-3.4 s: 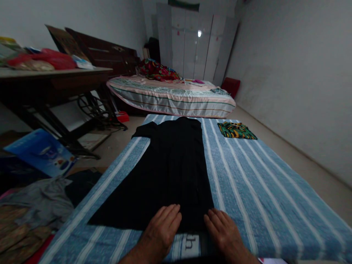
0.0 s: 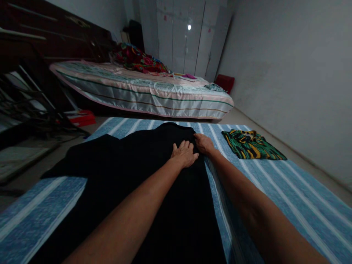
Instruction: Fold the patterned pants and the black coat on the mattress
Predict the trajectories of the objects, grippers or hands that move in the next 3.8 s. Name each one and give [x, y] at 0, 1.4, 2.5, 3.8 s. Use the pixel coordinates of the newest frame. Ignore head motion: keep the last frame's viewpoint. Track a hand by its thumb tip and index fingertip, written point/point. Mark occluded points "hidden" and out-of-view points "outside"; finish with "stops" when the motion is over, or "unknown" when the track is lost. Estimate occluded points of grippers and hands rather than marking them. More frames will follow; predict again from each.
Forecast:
black coat: [157, 183] [153, 192] [153, 192] [165, 195]
left hand: [198, 154]/[193, 147] [194, 243]/[193, 218] unknown
right hand: [196, 139]/[193, 136] [192, 164]/[192, 154] unknown

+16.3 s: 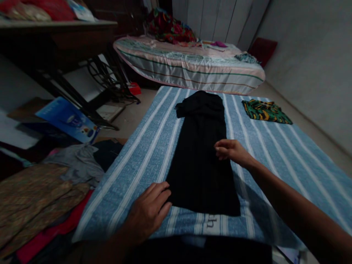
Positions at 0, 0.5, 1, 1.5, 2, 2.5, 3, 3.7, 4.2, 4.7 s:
left hand: [167, 200]/[173, 196] [163, 197]/[169, 193] [156, 198]/[160, 199] [156, 199]/[160, 199] [158, 202]/[164, 197] [155, 201]/[162, 197] [157, 199]/[163, 196] [179, 198]/[182, 197] [181, 200]/[193, 190] [180, 186]/[184, 183]
right hand: [216, 150]/[214, 149] [203, 185]/[198, 174] [199, 183]/[195, 178] [197, 184]/[194, 178] [198, 187]/[194, 181] [197, 189]/[191, 183] [209, 211]/[202, 204] [219, 207]/[213, 205] [223, 208]/[215, 201] [232, 205]/[223, 199]

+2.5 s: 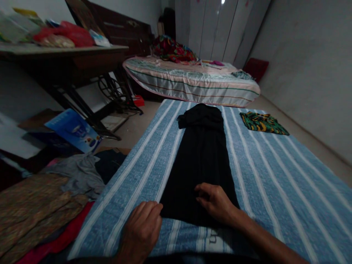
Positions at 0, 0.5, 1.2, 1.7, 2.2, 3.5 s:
left hand: [158, 211]/[165, 207] [160, 210]/[166, 206] [182, 208]/[184, 207] [184, 210]/[196, 199] [183, 195]/[187, 193] [196, 215]/[200, 215]
right hand: [200, 199]/[194, 193] [213, 223]/[205, 215] [222, 219]/[216, 216] [227, 220]/[219, 212] [236, 217]/[227, 211] [215, 221]/[209, 217]

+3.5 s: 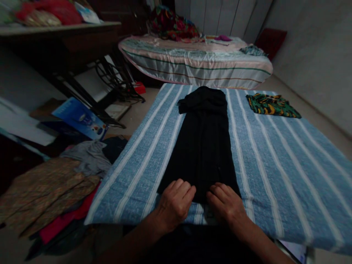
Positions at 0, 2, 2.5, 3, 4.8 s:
black coat: [203, 136] [198, 123] [199, 130] [201, 132] [203, 120]
right hand: [211, 200]/[205, 196] [216, 68]/[214, 68] [257, 115]/[257, 112] [254, 120]/[252, 122] [181, 98]/[183, 96]

